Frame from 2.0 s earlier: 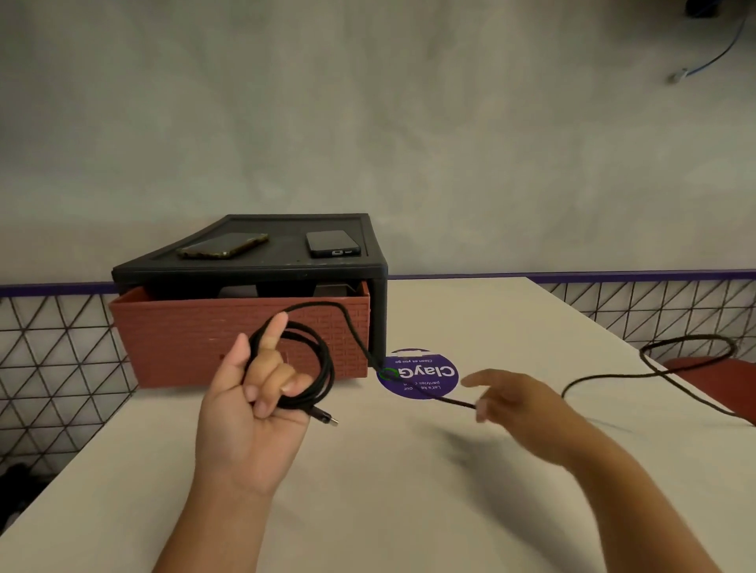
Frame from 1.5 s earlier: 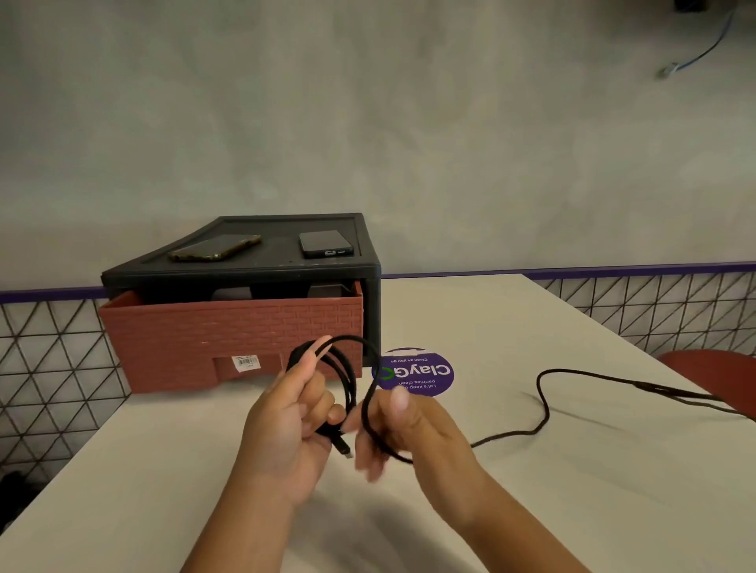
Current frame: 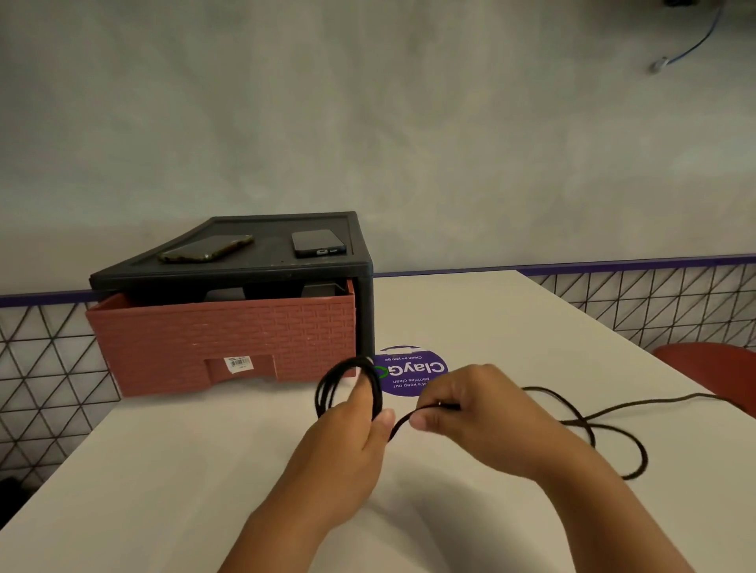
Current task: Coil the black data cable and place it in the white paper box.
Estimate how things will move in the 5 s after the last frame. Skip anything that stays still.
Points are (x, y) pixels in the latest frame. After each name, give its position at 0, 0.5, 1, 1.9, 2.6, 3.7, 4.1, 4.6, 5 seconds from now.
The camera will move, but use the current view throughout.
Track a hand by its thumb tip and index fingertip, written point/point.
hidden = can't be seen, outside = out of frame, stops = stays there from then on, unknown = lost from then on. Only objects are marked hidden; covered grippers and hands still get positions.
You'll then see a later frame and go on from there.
black data cable: (352, 384) (412, 428) (342, 379) (357, 378) (409, 428) (278, 386) (371, 396) (393, 413) (347, 381)
left hand: (391, 396)/(395, 366) (408, 413)/(413, 433) (273, 336)/(332, 328) (400, 391)/(384, 342) (398, 420)/(369, 449) (275, 348)/(274, 328) (387, 398)/(391, 416) (353, 402)/(378, 427) (283, 366)/(328, 346)
right hand: (398, 415)/(410, 429) (474, 338)/(469, 346) (389, 405)/(388, 405) (422, 427)/(424, 448) (537, 336)/(529, 348) (334, 463)/(323, 461) (379, 433)/(398, 446) (496, 336)/(492, 341) (410, 412)/(417, 414)

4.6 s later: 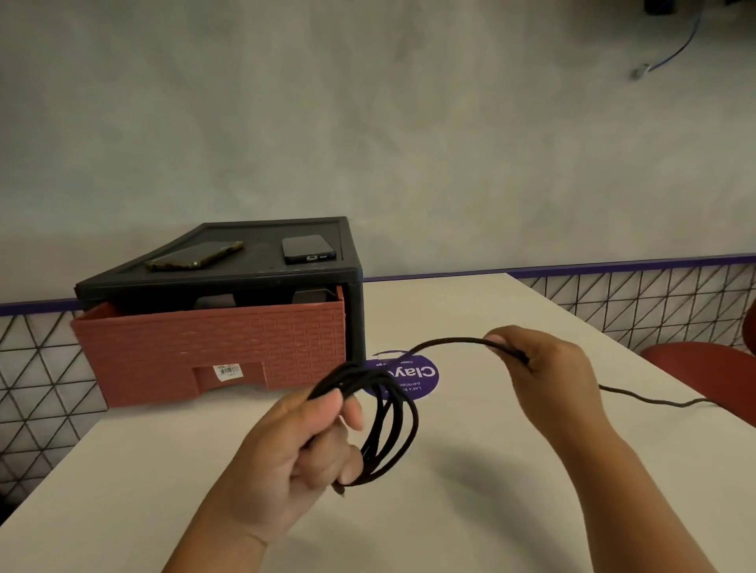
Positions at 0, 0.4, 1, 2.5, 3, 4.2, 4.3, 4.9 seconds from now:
black data cable: (380, 419) (336, 388) (325, 412) (376, 421) (383, 413) (346, 400) (370, 432) (400, 442)
left hand: (337, 410)/(364, 435) (270, 374)/(316, 353) (360, 383)/(352, 380) (361, 415)/(344, 435) (396, 432)/(379, 453) (395, 413)/(390, 378) (396, 399)/(397, 422) (396, 426)/(387, 452)
right hand: (483, 340)/(479, 345) (400, 418)/(407, 419) (349, 478)/(352, 467) (376, 402)/(377, 416) (383, 389)/(405, 416) (369, 446)/(366, 442) (374, 434)/(383, 420) (406, 357)/(398, 410)

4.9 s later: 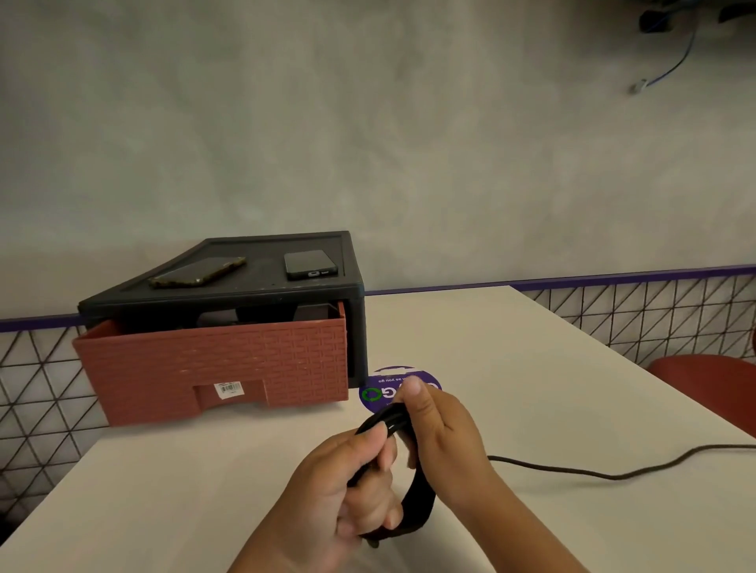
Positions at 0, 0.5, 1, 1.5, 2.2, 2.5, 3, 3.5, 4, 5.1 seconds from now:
black data cable: (402, 467) (390, 446) (266, 406) (355, 452) (399, 478) (394, 473) (283, 404) (298, 417) (380, 452) (364, 433)
left hand: (397, 452)/(389, 477) (344, 406)/(347, 448) (254, 385)/(276, 356) (379, 422)/(384, 456) (400, 455)/(384, 479) (393, 433)/(358, 475) (232, 405)/(278, 394) (333, 403)/(322, 390) (408, 458)/(397, 462) (321, 384)/(359, 420)
right hand: (408, 377)/(401, 431) (403, 374)/(389, 411) (364, 448)/(393, 471) (362, 473)/(378, 475) (404, 383)/(398, 433) (400, 377)/(399, 425) (454, 373)/(444, 378) (351, 474)/(356, 493) (398, 401)/(390, 391) (409, 384)/(402, 379)

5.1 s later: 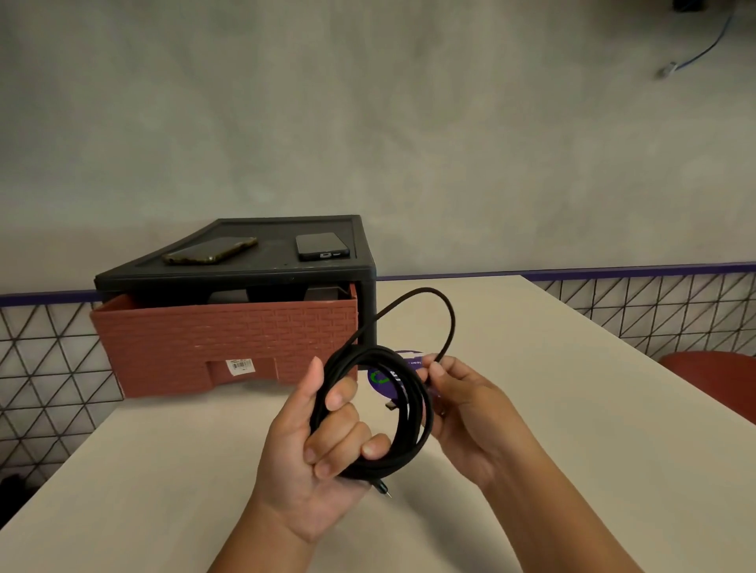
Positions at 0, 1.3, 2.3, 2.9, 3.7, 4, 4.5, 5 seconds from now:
black data cable: (376, 411) (302, 393) (355, 398) (361, 402) (381, 405) (331, 390) (271, 371) (324, 371)
left hand: (334, 362)/(373, 397) (260, 347)/(290, 392) (283, 361)/(329, 407) (282, 358)/(341, 414) (347, 385)/(364, 430) (286, 361)/(313, 398) (183, 350)/(247, 373) (316, 356)/(324, 380)
right hand: (421, 365)/(414, 361) (468, 382)/(441, 385) (382, 394)/(369, 374) (370, 404)/(354, 396) (373, 437)/(372, 400) (365, 425)/(348, 440) (340, 471)/(342, 474) (368, 416)/(362, 438)

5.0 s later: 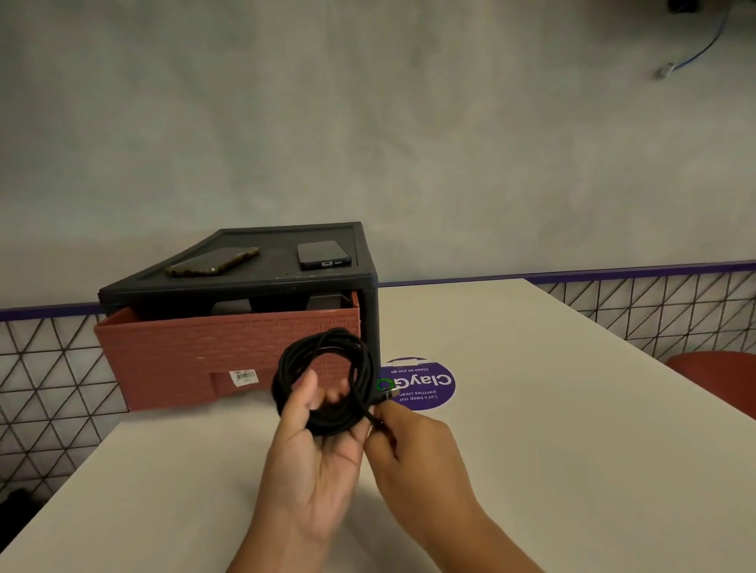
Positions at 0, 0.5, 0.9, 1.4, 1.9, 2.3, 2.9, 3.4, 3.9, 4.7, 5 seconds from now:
black data cable: (327, 382) (336, 391) (334, 391) (357, 396) (343, 396) (395, 436) (419, 453) (429, 447) (416, 449) stops
left hand: (319, 367)/(327, 391) (342, 383)/(377, 385) (343, 388)/(363, 386) (351, 385)/(370, 403) (323, 384)/(351, 392) (391, 423)/(389, 435) (423, 453)/(391, 427) (428, 451)/(395, 401) (421, 450)/(394, 411) (222, 334)/(250, 367) (222, 326)/(247, 350)
right hand: (372, 427)/(366, 450) (370, 430)/(337, 398) (385, 384)/(381, 357) (378, 415)/(361, 387) (355, 449)/(335, 424) (404, 426)/(402, 433) (429, 415)/(431, 390) (470, 377)/(435, 388) (466, 379)/(432, 390) (352, 273)/(375, 257) (362, 266)/(375, 257)

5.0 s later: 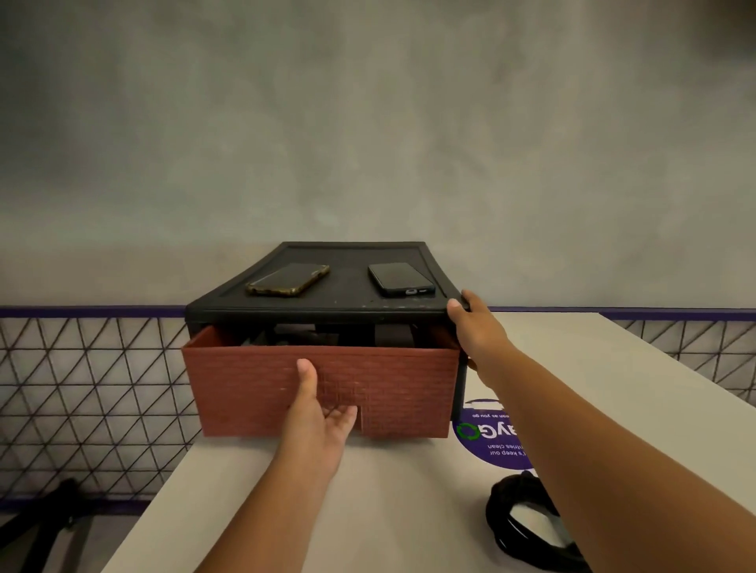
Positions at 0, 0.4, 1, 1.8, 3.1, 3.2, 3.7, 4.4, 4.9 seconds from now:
red plastic drawer: (323, 388) (308, 440) outside outside (357, 543) (298, 483) (323, 411) (331, 448) (331, 448)
white paper box: hidden outside outside outside (323, 464) (350, 516) outside outside outside
left hand: (307, 356)/(323, 379) (286, 404)/(315, 409) outside/(272, 547) (326, 445)/(323, 439) (287, 409)/(307, 407) (301, 464)/(315, 458) outside outside/(321, 567) outside/(322, 529)
right hand: (453, 298)/(463, 287) (450, 302)/(452, 292) (450, 301)/(451, 294) (476, 465)/(477, 408) (465, 421)/(478, 440) (459, 407)/(466, 421) (450, 359)/(470, 321) outside/(468, 520) (547, 462)/(559, 468)

